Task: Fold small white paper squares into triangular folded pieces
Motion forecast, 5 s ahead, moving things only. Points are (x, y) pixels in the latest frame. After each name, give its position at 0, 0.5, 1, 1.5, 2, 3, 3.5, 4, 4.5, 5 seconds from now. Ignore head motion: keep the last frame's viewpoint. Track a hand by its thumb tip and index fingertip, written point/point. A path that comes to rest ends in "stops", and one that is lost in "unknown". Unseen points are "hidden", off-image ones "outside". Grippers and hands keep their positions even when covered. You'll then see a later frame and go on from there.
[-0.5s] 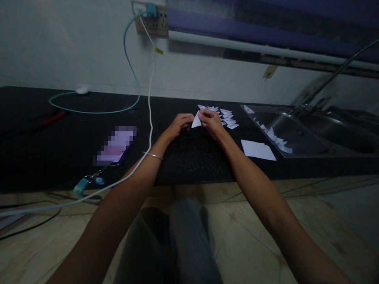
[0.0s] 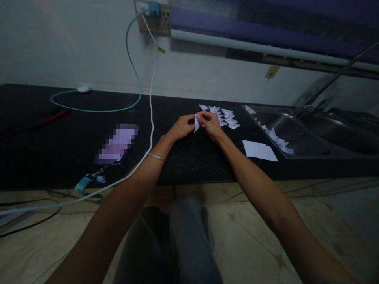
folded white paper piece: (197, 123) (194, 119) (197, 116) (193, 118) (194, 117) (193, 119) (194, 119) (196, 114) (194, 112) (196, 115)
right hand: (194, 114)/(197, 119) (193, 118)/(196, 114) (200, 117)/(198, 118) (194, 116)/(193, 117) (193, 116)/(194, 117) (194, 117)/(197, 116) (194, 119)/(200, 116) (197, 113)/(202, 113) (197, 114)/(198, 111) (198, 114)/(199, 115)

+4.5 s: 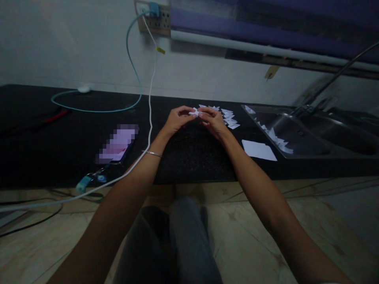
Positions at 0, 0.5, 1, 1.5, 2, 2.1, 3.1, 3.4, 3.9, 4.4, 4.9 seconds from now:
left hand: (196, 116)/(195, 113) (197, 115)/(194, 114) (195, 115)/(192, 114) (195, 114)/(193, 112) (195, 112)/(192, 113) (194, 112)/(192, 112) (193, 109)/(189, 107) (193, 110)/(189, 108) (194, 110)/(189, 109) stops

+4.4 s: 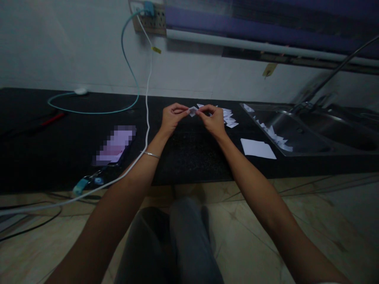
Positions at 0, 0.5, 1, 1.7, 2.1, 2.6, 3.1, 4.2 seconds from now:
left hand: (192, 111)/(187, 110) (190, 113)/(187, 111) (188, 113)/(185, 111) (188, 105)/(190, 116) (193, 111)/(192, 113) (192, 110)/(192, 112) (190, 111)/(190, 108) (197, 109)/(196, 122)

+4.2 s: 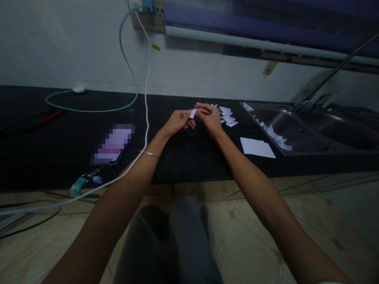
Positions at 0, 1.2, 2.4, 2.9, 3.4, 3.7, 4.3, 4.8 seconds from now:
left hand: (196, 108)/(195, 121) (201, 115)/(192, 128) (192, 105)/(197, 124) (192, 108)/(194, 123) (194, 108)/(195, 122) (195, 110)/(194, 122) (197, 110)/(196, 124) (200, 117)/(196, 128)
right hand: (194, 110)/(193, 107) (191, 110)/(193, 116) (187, 119)/(192, 121) (186, 120)/(193, 122) (186, 120)/(191, 123) (189, 120)/(192, 124) (194, 118)/(194, 122) (193, 115)/(194, 119)

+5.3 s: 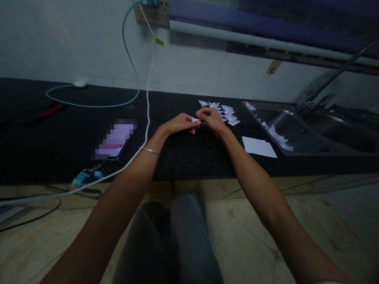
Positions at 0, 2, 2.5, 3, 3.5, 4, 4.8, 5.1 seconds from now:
folded white paper piece: (195, 120) (196, 116) (195, 118) (194, 111) (188, 107) (190, 111) (193, 110) (194, 112)
left hand: (203, 123)/(197, 131) (199, 112)/(194, 122) (197, 114)/(192, 121) (197, 104)/(194, 113) (185, 97)/(187, 106) (189, 99)/(187, 108) (196, 105)/(191, 115) (196, 106)/(193, 118)
right hand: (194, 112)/(197, 116) (193, 112)/(197, 115) (193, 113)/(195, 115) (194, 104)/(194, 108) (193, 107)/(195, 110) (191, 108)/(192, 111) (193, 108)/(195, 113) (193, 110)/(195, 115)

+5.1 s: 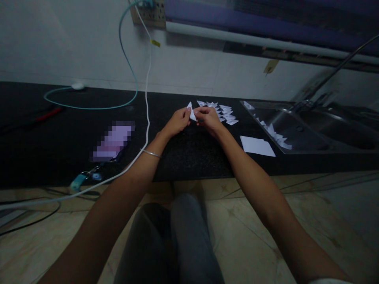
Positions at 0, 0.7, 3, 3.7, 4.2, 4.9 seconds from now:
folded white paper piece: (191, 112) (191, 116) (193, 114) (199, 106) stops
left hand: (193, 107)/(191, 118) (195, 111)/(194, 118) (182, 99)/(188, 110) (184, 103)/(187, 118) (184, 105)/(187, 118) (187, 108)/(188, 120)
right hand: (190, 110)/(193, 115) (191, 115)/(192, 118) (196, 115)/(193, 117) (201, 107)/(200, 108) (223, 118)/(220, 113) (256, 151)/(248, 145)

